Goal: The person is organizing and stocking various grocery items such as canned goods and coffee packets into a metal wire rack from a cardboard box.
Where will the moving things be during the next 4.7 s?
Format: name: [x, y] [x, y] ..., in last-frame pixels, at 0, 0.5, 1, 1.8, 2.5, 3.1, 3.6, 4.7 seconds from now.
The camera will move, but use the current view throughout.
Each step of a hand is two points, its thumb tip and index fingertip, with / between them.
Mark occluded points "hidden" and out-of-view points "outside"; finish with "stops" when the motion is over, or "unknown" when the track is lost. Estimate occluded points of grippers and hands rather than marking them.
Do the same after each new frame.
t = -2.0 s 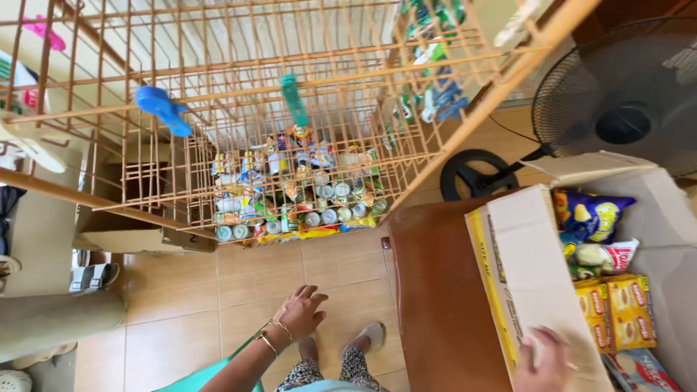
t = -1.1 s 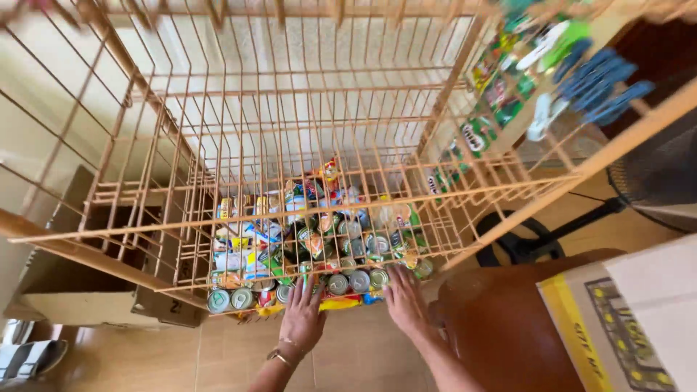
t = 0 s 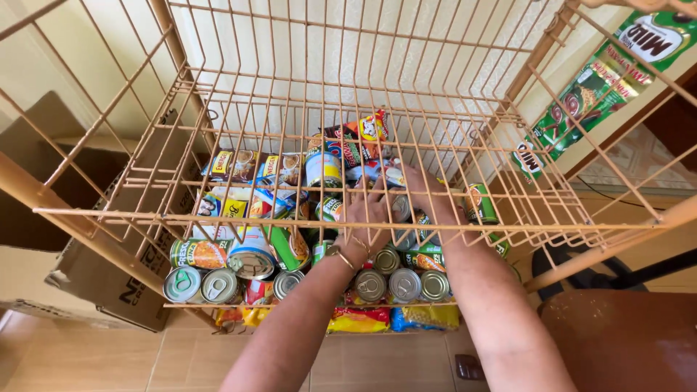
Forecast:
light blue Nescafe Creamy White sachet strip: [381, 173] [399, 166] [424, 166] [430, 273] [441, 362] [345, 358] [376, 381] [419, 383]
left hand: [396, 214]/[395, 187] [393, 218]/[394, 195] [405, 225]/[396, 193] [389, 261]/[368, 227] [390, 140]/[388, 135] [371, 244]/[380, 221] [332, 287]/[366, 255] [352, 358]/[356, 308]
right hand: [399, 171]/[399, 165] [423, 165]/[422, 150] [471, 186]/[472, 167] [453, 284]/[457, 275] outside/[500, 358] [370, 339]/[368, 331] [402, 357]/[399, 354] [463, 353]/[458, 347]

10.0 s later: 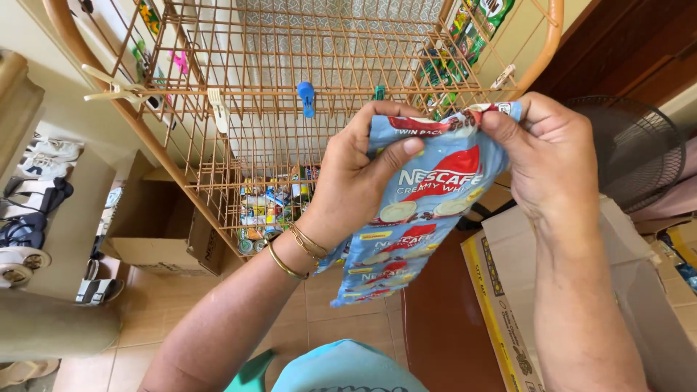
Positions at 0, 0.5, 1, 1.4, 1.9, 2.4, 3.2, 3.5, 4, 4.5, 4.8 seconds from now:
light blue Nescafe Creamy White sachet strip: [425, 196] [403, 194] [426, 175] [381, 247] [372, 237] [373, 240] [406, 223] [396, 233] [400, 229] [380, 275] [372, 281]
left hand: [419, 142]/[416, 121] [377, 177]/[360, 77] [361, 273]/[368, 251] [346, 222]/[355, 205] [351, 183]/[359, 166] [359, 190]/[361, 177] [366, 223]/[365, 166] [379, 217]/[364, 168] [305, 240]/[342, 268] [298, 232]/[347, 241] [321, 289]/[352, 267]
right hand: [490, 118]/[489, 123] [460, 137]/[472, 125] [503, 89]/[507, 89] [542, 244]/[524, 217] [459, 349]/[423, 307] [413, 217]/[428, 198] [457, 185]/[448, 176] [430, 219]/[459, 150] [428, 224]/[435, 183] [416, 229]/[418, 202] [402, 236]/[412, 208]

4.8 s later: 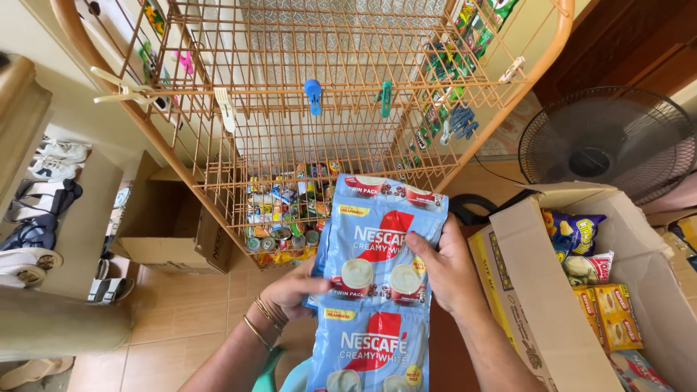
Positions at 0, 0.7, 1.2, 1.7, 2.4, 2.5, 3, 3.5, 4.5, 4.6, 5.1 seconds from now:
light blue Nescafe Creamy White sachet strip: [378, 281] [399, 250] [412, 249] [403, 247] [385, 237] [384, 235] [424, 226] [404, 240] [427, 231] [409, 235] [379, 270]
left hand: [326, 290]/[357, 265] [360, 236]/[331, 218] [379, 276]/[366, 255] [380, 279]/[388, 260] [364, 188]/[360, 196] [355, 185]/[347, 192] [387, 191]/[378, 176] [398, 248]/[384, 159] [374, 255]/[377, 259] [368, 246]/[375, 248] [315, 210]/[345, 207]
right hand: [408, 234]/[417, 205] [433, 229]/[435, 197] [450, 211]/[446, 194] [457, 205]/[434, 197] [456, 195]/[458, 177] [451, 190]/[456, 175] [491, 185]/[497, 177] [456, 204]/[450, 193] [496, 186]/[486, 164] [481, 200]/[469, 176] [454, 341]/[425, 328]

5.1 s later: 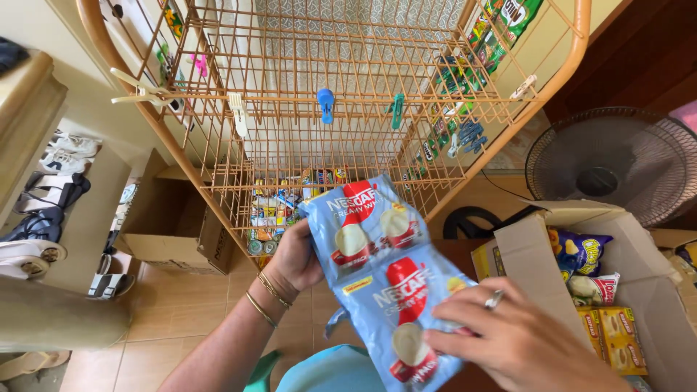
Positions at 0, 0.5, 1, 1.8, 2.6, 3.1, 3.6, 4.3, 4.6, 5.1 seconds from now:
light blue Nescafe Creamy White sachet strip: [387, 278] [382, 268] [395, 215] [385, 265] [399, 282] [450, 305] [516, 327] [651, 340] [693, 347] [622, 354]
left hand: [325, 214]/[354, 213] [342, 212]/[371, 209] [300, 253]/[312, 259] [329, 230]/[371, 231] [377, 231]/[381, 230] [456, 227]/[457, 217] [511, 290]/[509, 271] [657, 304]/[653, 294] [680, 309]/[678, 307] [625, 326]/[625, 330]
right hand: [461, 352]/[433, 337] [413, 276]/[407, 226] [424, 215]/[425, 183] [409, 258]/[406, 232] [428, 267]/[424, 257] [487, 301]/[482, 293] [564, 337]/[552, 331] outside outside [676, 383]/[657, 379]

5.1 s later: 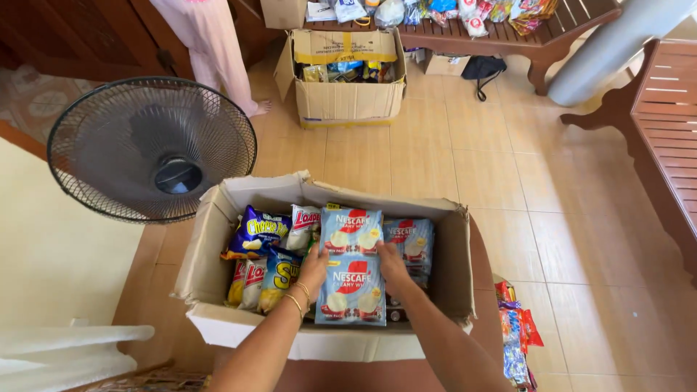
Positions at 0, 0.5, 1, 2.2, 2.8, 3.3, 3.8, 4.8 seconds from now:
light blue Nescafe Creamy White sachet strip: [351, 265] [355, 247] [353, 245] [323, 253] [323, 253] [323, 253] [323, 253] hidden
left hand: [327, 249]/[329, 242] [353, 241]/[352, 220] [349, 239]/[348, 221] [327, 310]/[324, 287] outside/[311, 388] outside outside outside
right hand: [379, 243]/[373, 246] [369, 236]/[385, 221] [353, 240]/[359, 221] [342, 313]/[336, 285] outside/[325, 371] outside outside outside

